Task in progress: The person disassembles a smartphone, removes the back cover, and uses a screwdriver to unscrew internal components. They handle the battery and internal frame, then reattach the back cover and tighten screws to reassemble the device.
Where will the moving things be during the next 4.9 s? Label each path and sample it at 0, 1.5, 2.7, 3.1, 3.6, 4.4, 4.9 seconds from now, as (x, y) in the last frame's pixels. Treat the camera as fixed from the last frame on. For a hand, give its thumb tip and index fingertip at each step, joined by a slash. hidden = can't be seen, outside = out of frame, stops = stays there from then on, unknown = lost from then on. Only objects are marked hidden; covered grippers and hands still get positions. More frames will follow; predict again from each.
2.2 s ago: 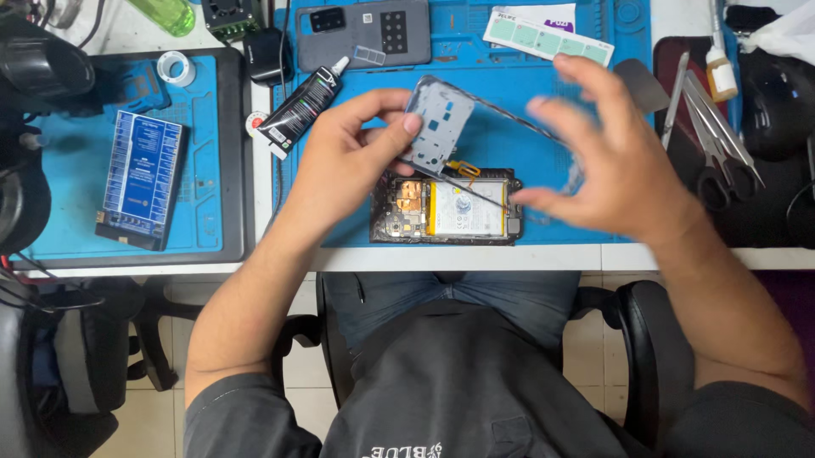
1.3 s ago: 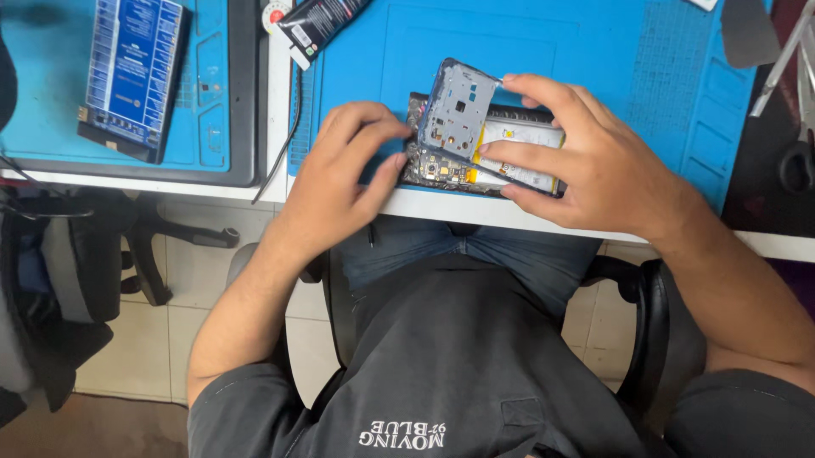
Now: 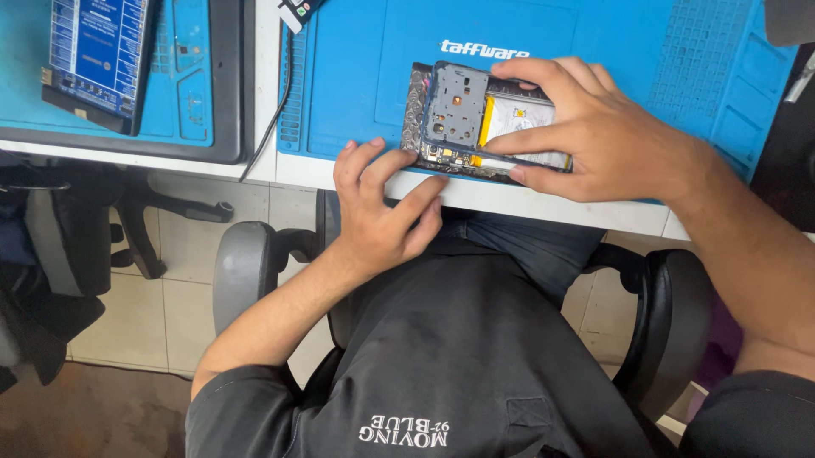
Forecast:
blue-gray phone midframe: (494, 125) (486, 141) (480, 148) (479, 143) (484, 140) (489, 146) (521, 139)
smartphone: (492, 130) (492, 130) (493, 150) (489, 145) (496, 144) (492, 146) (519, 140)
left hand: (435, 201)/(440, 180) (443, 206)/(453, 178) (440, 200)/(465, 170) (444, 183)/(462, 167) (433, 193)/(467, 170) (445, 191)/(464, 93) (457, 177)/(470, 100)
right hand: (519, 181)/(496, 156) (516, 185)/(491, 166) (506, 204)/(486, 174) (495, 201)/(487, 173) (500, 197)/(488, 170) (520, 211)/(524, 107) (576, 199)/(603, 114)

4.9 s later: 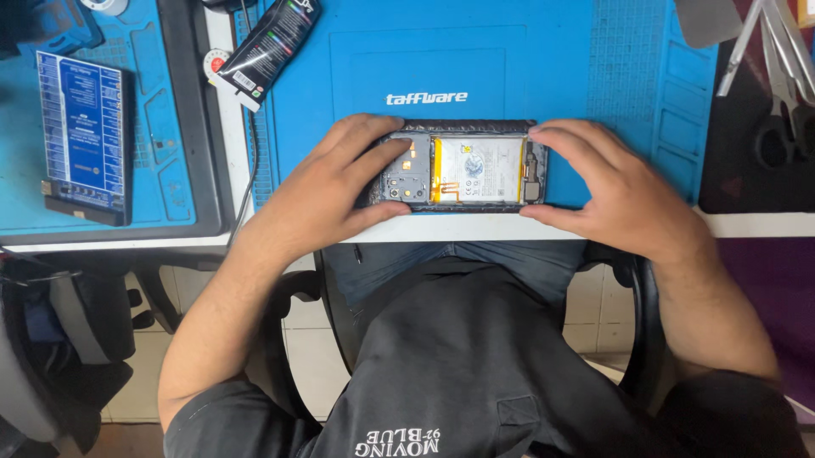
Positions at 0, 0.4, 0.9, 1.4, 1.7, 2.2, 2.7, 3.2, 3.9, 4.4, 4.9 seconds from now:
blue-gray phone midframe: (458, 169) (454, 167) (450, 174) (436, 160) (431, 159) (433, 153) (442, 182) (438, 188) (441, 173) stops
smartphone: (458, 169) (456, 167) (453, 175) (437, 167) (433, 169) (435, 162) (440, 182) (436, 188) (445, 177) stops
left hand: (405, 213)/(403, 142) (398, 215)/(398, 139) (391, 171)/(386, 140) (351, 169)/(354, 149) (354, 151)/(362, 132) (362, 136)/(371, 125) (403, 189)/(380, 177) (418, 193)/(390, 184) (442, 185)/(421, 170) (436, 181)/(414, 163) (448, 192)/(427, 178)
right hand: (524, 215)/(531, 134) (513, 214)/(511, 114) (506, 217)/(499, 132) (543, 175)/(522, 146) (525, 148)/(508, 134) (533, 149)/(523, 133) (483, 185)/(477, 167) (457, 188)/(459, 172) (477, 178)/(453, 158) (477, 178)/(449, 157) (469, 181)/(457, 163)

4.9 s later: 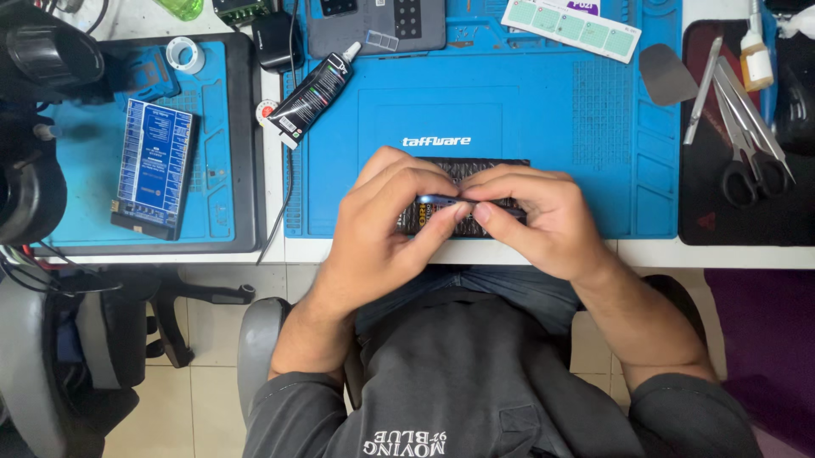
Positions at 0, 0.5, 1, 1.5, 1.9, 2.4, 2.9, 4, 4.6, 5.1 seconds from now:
blue-gray phone midframe: (456, 202) (436, 180) (477, 222) (449, 184) (443, 214) (441, 223) (452, 231) (457, 216) (458, 213) (456, 203)
smartphone: (458, 204) (443, 192) (477, 218) (449, 190) (446, 214) (444, 223) (451, 226) (457, 216) (458, 213) (456, 206)
left hand: (465, 210)/(449, 197) (403, 177)/(409, 156) (458, 225)/(451, 208) (369, 200)/(379, 187) (402, 219)/(396, 210) (423, 225)/(412, 215) (440, 233)/(428, 220) (366, 195)/(389, 171) (365, 195)/(381, 169) (372, 210)/(381, 176)
right hand: (481, 209)/(471, 194) (496, 194)/(484, 178) (515, 216)/(498, 198) (551, 189)/(542, 159) (509, 210)/(497, 202) (472, 220)/(463, 207) (456, 235)/(471, 221) (547, 182)/(510, 183) (559, 181)/(516, 179) (537, 172)/(510, 167)

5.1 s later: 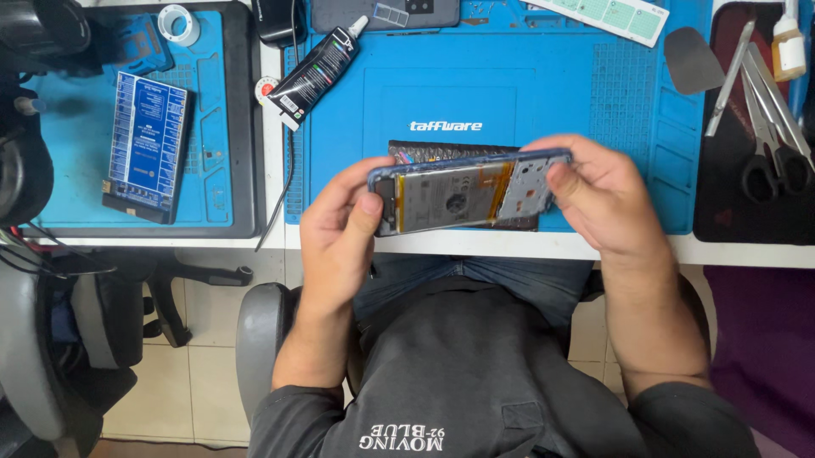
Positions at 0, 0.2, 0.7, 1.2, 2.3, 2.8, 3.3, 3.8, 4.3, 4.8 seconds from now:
blue-gray phone midframe: (466, 191) (482, 151) hidden hidden hidden hidden hidden hidden hidden hidden
smartphone: (466, 193) (482, 151) (537, 178) (523, 184) (491, 175) (490, 174) (466, 179) (463, 198) (472, 198) (467, 186)
left hand: (378, 196)/(387, 160) (406, 227)/(408, 191) (520, 288)/(528, 276) (452, 192)/(445, 153) (506, 205)/(461, 113) (502, 204)/(457, 114) (458, 172)/(463, 141) (472, 212)/(474, 161) (481, 196)/(474, 145) (482, 184)/(468, 133)
right hand: (554, 160)/(523, 153) (553, 167)/(535, 94) (594, 185)/(513, 120) (580, 185)/(496, 146) (529, 193)/(492, 124) (526, 193)/(493, 123) (504, 218)/(512, 184) (502, 242)/(510, 213) (520, 229)/(514, 202) (520, 230)/(515, 192)

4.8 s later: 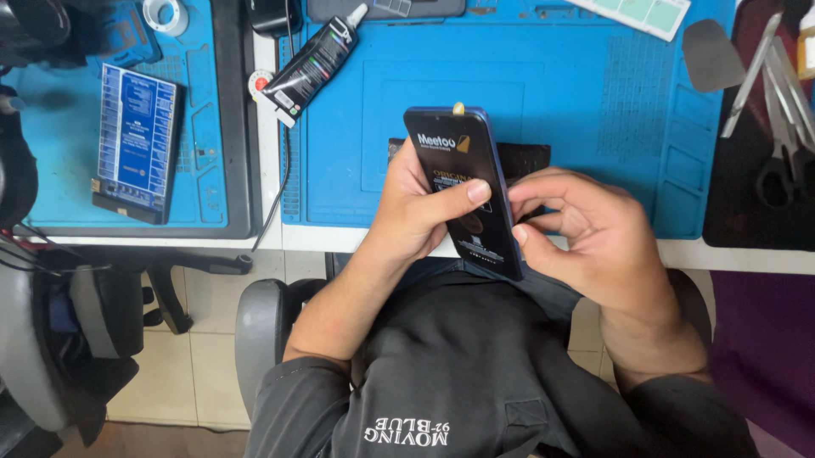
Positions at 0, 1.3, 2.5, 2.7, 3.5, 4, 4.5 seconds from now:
smartphone: (465, 191) (503, 237) stops
left hand: (480, 190)/(466, 135) (514, 228)/(531, 194) (512, 229)/(524, 181) stops
right hand: (519, 236)/(514, 198) (550, 250)/(521, 122) stops

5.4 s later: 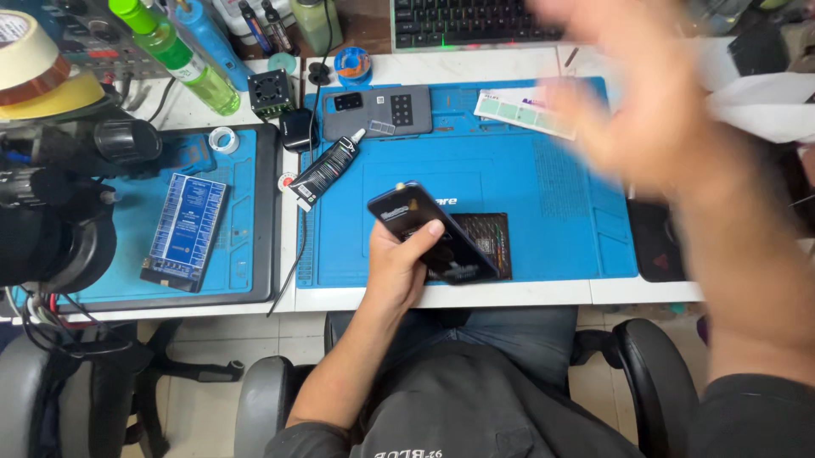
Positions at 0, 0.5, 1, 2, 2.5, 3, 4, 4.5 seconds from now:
smartphone: (430, 234) (429, 227) (451, 246) (460, 243) (456, 241) (453, 246) (444, 257) (445, 257)
left hand: (442, 224)/(430, 204) (414, 234)/(402, 213) (420, 247)/(404, 213) (425, 252)/(408, 224) (432, 247)/(417, 222) (438, 252)/(430, 230) (425, 264)/(411, 248) (424, 264)/(410, 248)

